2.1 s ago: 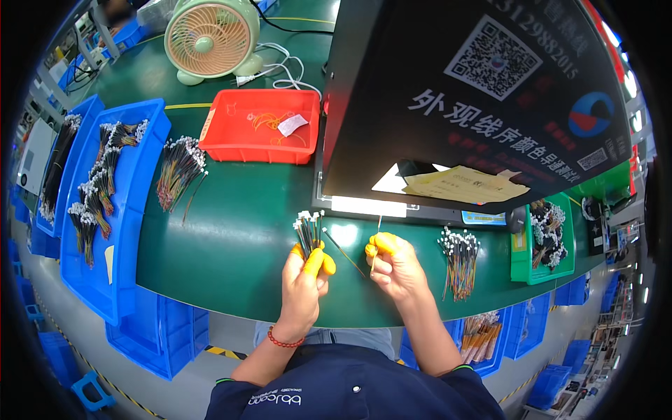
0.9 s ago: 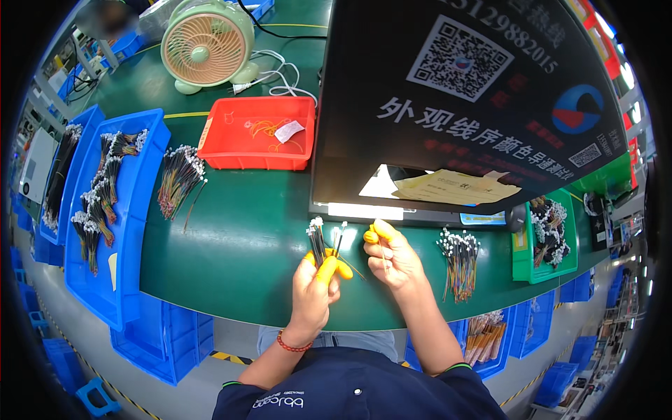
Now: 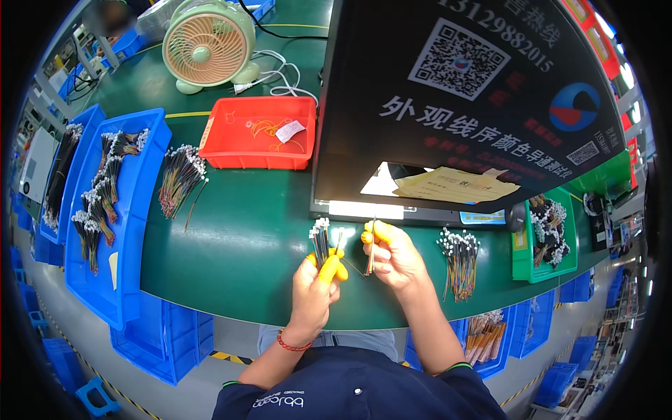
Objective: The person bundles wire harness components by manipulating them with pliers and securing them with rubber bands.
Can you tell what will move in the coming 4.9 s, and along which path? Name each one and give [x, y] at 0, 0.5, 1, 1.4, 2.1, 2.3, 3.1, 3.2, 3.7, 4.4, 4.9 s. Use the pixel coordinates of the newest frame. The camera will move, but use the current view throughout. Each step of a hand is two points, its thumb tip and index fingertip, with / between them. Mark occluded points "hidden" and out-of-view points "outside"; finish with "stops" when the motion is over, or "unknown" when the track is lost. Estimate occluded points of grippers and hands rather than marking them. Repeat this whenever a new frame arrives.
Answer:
right hand: [378, 222]/[368, 228] [383, 219]/[373, 224] [379, 222]/[373, 233] [381, 220]/[371, 226] [382, 216]/[373, 224] [381, 215]/[371, 223] [380, 220]/[371, 226] [380, 219]/[371, 226] [354, 247]/[350, 241] [373, 225]/[363, 230] [347, 250]/[348, 249]

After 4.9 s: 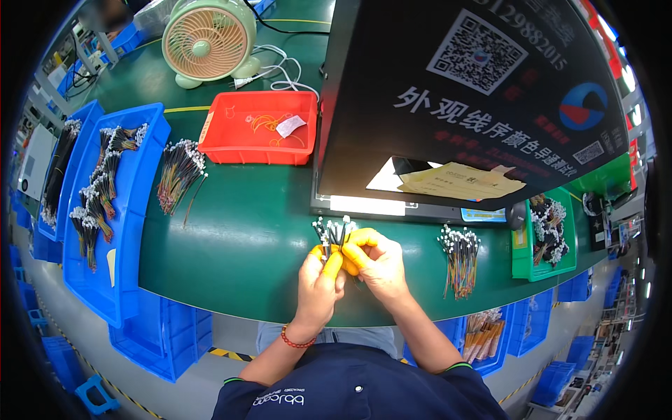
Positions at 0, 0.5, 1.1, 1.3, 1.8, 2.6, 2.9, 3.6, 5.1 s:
small bunch of black wires with white connectors: [331, 238] [320, 241] [328, 241] [320, 244] [321, 245] [319, 244] [331, 242] [309, 254] [319, 243]
left hand: [337, 255]/[341, 253] [333, 252]/[335, 250] [339, 254]/[341, 252] [333, 252]/[334, 253] [333, 253]/[336, 252] [325, 253]/[332, 249] [339, 255]/[344, 252] [285, 231]/[322, 236] [306, 240]/[328, 219]
right hand: [348, 246]/[349, 245] [383, 216]/[377, 226] [349, 247]/[347, 242] [377, 218]/[368, 229] [382, 219]/[371, 224] [382, 215]/[376, 225] [347, 248]/[346, 241] [386, 213]/[375, 220] [371, 237]/[348, 233]

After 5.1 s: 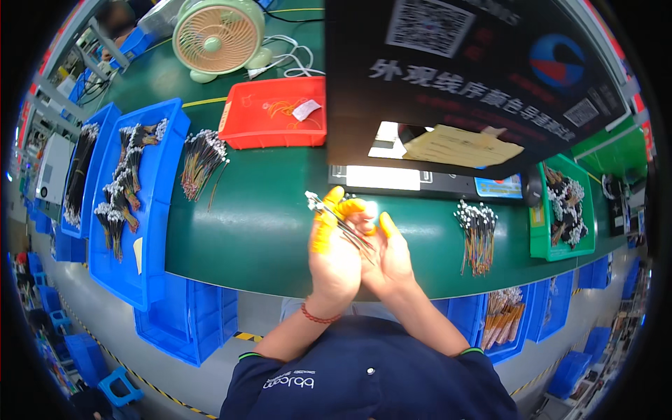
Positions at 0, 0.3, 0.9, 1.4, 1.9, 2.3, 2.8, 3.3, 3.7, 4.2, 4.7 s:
small bunch of black wires with white connectors: [336, 217] [347, 223] [344, 239] [326, 231] [331, 222] [341, 227] [328, 226] [340, 229] stops
left hand: [323, 214]/[343, 195] [352, 241]/[359, 227] [351, 250]/[360, 238] [334, 246]/[340, 239] [335, 235]/[343, 229] [349, 240]/[357, 232] [331, 238]/[340, 234] [347, 238]/[350, 238] [343, 238]/[348, 238] [347, 238]/[351, 237] [340, 237]/[344, 233]
right hand: [387, 213]/[364, 209] [370, 228]/[354, 228] [367, 232]/[366, 237] [391, 201]/[388, 209] [368, 233]/[369, 226] [362, 240]/[357, 241] [393, 206]/[388, 213] [363, 228]/[362, 216] [390, 199]/[389, 208] [370, 217]/[370, 213] [391, 192]/[385, 202]

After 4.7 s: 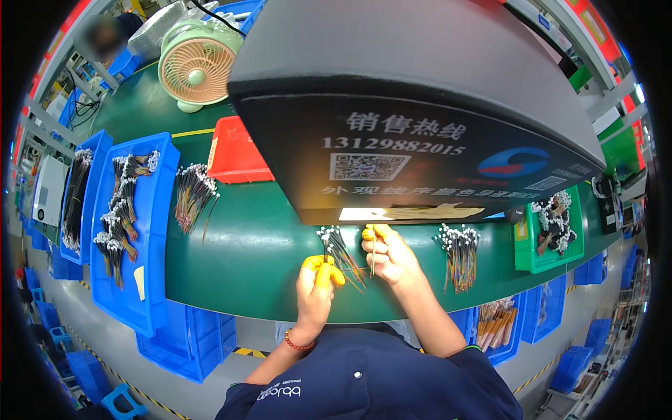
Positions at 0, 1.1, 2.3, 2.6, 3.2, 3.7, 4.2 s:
left hand: [327, 265]/[330, 261] [336, 263]/[339, 262] [329, 266]/[339, 264] [330, 265]/[340, 264] [341, 272]/[351, 277] [314, 273]/[311, 263] [302, 255]/[297, 242]
right hand: [375, 219]/[369, 229] [368, 230]/[364, 238] [376, 221]/[372, 230] [380, 219]/[376, 229] [347, 261]/[341, 262] [370, 226]/[366, 232] [344, 241]/[351, 234]

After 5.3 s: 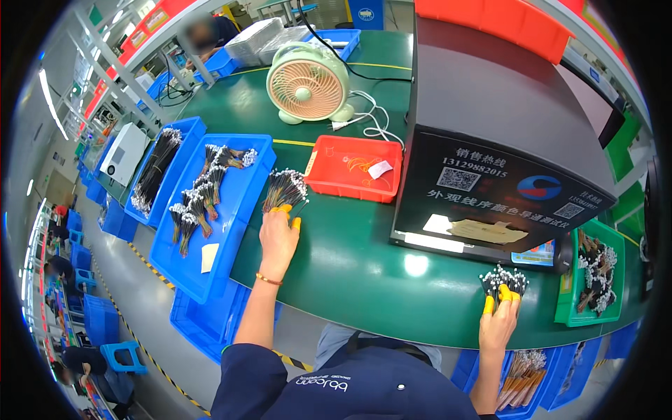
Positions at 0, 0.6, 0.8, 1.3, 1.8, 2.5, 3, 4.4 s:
single wire with white connector: hidden hidden hidden hidden hidden [381, 259] [429, 277] hidden
left hand: [298, 222]/[292, 213] [394, 298]/[393, 291] [390, 289]/[387, 282] [286, 209]/[281, 205] [289, 204]/[289, 204] [377, 266]/[379, 256] [405, 278]/[404, 265] [395, 284]/[393, 272]
right hand: [491, 300]/[502, 289] [401, 287]/[397, 279] [400, 282]/[394, 276] [433, 260]/[424, 265] [442, 251]/[436, 255] [440, 258]/[434, 263] [438, 259]/[432, 267] [474, 308]/[515, 289]

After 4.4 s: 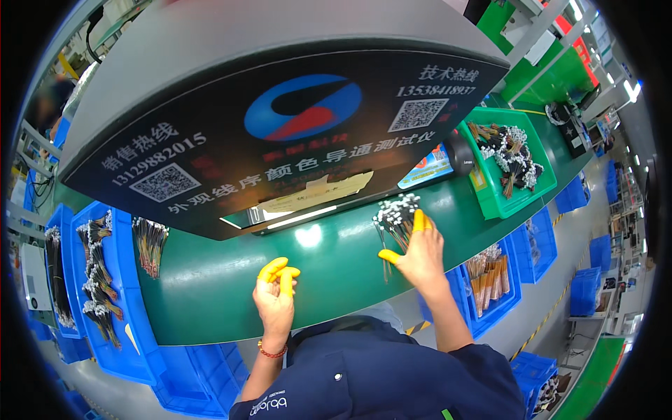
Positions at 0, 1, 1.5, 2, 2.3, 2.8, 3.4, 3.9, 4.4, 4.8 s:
large bundle of black wires with white connectors: [400, 224] [279, 297] [270, 292] [264, 288] [256, 289] [270, 282] [282, 267] [261, 277] [261, 287] [267, 281]
thin rubber band: hidden hidden hidden hidden hidden hidden [313, 257] [300, 261] [289, 275] [299, 274]
left hand: [288, 273]/[281, 262] [300, 285]/[282, 269] [310, 290]/[307, 281] [281, 279]/[286, 270] [271, 275]/[280, 298] [304, 273]/[313, 267] [315, 258]/[316, 258] [286, 273]/[286, 272] [292, 281]/[286, 273] [293, 275]/[286, 263]
right hand: [388, 251]/[422, 213] [308, 248]/[281, 261] [276, 328]/[261, 310] [376, 189]/[382, 183] [375, 170]/[371, 163] [385, 163]/[386, 153] [318, 260]/[321, 261] [315, 258]/[311, 243] [295, 278]/[289, 274] [312, 274]/[312, 279]

